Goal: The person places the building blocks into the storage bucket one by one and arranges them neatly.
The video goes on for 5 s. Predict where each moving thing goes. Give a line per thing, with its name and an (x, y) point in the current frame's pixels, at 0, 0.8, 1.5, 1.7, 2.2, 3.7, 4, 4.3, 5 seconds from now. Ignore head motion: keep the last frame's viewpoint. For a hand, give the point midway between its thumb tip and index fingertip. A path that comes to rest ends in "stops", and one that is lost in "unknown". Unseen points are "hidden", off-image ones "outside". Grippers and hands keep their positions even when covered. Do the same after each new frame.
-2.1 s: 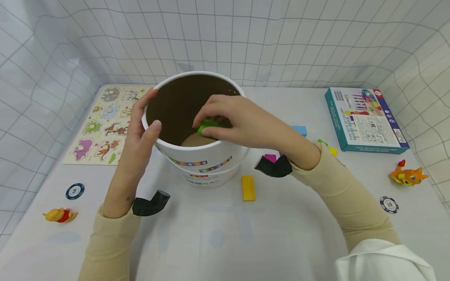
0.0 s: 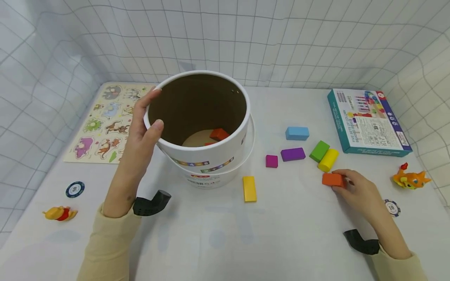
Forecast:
orange rectangular block: (333, 180) (246, 111) hidden hidden hidden hidden hidden hidden hidden
flat yellow rectangular block: (250, 189) (250, 189) (250, 189) (250, 189) (250, 189) (245, 183) (233, 110) (206, 99) hidden
right hand: (325, 181) (241, 117) (202, 129) (208, 128) (257, 160) (240, 173) (231, 101) (199, 90) (228, 96)

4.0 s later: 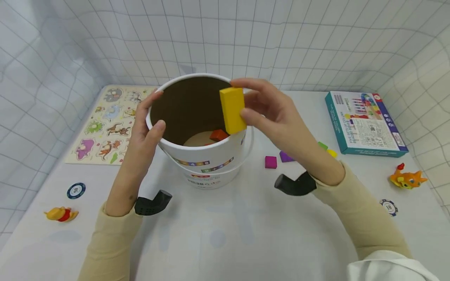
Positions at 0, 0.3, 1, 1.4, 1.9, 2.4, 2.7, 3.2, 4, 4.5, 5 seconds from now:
flat yellow rectangular block: (233, 110) (207, 100) hidden hidden hidden hidden hidden hidden hidden hidden hidden
magenta cube block: (271, 162) (271, 162) (271, 162) (271, 162) (269, 162) (270, 160) (270, 160) (271, 157) (271, 117) (218, 106) (202, 108)
right hand: (231, 102) (200, 92) (228, 97) (259, 148) (253, 162) (263, 161) (264, 161) (265, 160) (264, 122) (215, 112) (197, 116)

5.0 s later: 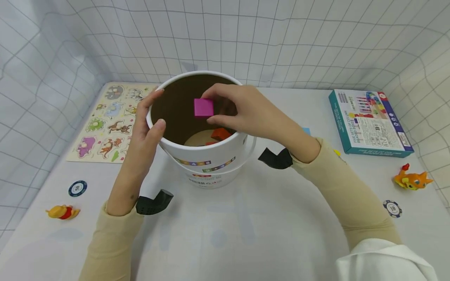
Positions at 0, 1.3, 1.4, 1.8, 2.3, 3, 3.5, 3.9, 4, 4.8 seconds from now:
magenta cube block: (204, 108) (193, 144) stops
purple rectangular block: hidden (294, 155) (294, 156) (290, 160) (289, 159) (241, 110) (204, 122) hidden hidden hidden
right hand: (199, 116) (282, 154) (283, 157) (283, 161) (282, 158) (243, 111) (197, 120) (196, 117) (206, 115) (338, 160)

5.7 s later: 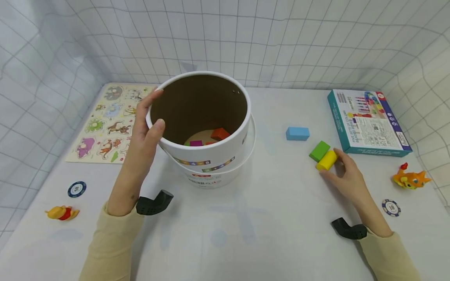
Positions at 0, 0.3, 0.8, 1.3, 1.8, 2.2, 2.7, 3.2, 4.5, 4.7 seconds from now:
yellow cylinder block: (327, 161) (325, 167) (313, 151) (234, 115) (212, 120) hidden hidden hidden hidden hidden
right hand: (322, 159) (320, 162) (311, 145) (232, 109) (204, 119) (225, 123) (286, 145) (283, 157) (288, 149) (292, 149)

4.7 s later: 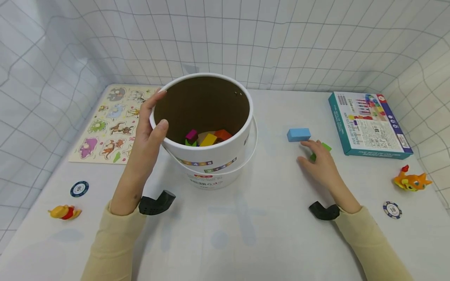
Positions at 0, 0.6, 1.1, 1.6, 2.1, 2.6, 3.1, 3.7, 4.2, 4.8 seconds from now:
green rectangular block: (321, 151) (315, 157) (310, 159) (293, 159) (274, 142) (258, 108) (214, 121) (207, 144) stops
right hand: (293, 150) (297, 153) (296, 158) (283, 156) (264, 138) (245, 110) (197, 127) (270, 125) (279, 144) (283, 137)

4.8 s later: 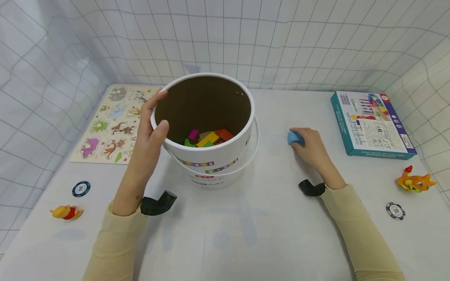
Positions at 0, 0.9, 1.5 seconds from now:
light blue rectangular block: (295, 138) (270, 105) hidden
right hand: (285, 137) (261, 105) (221, 120)

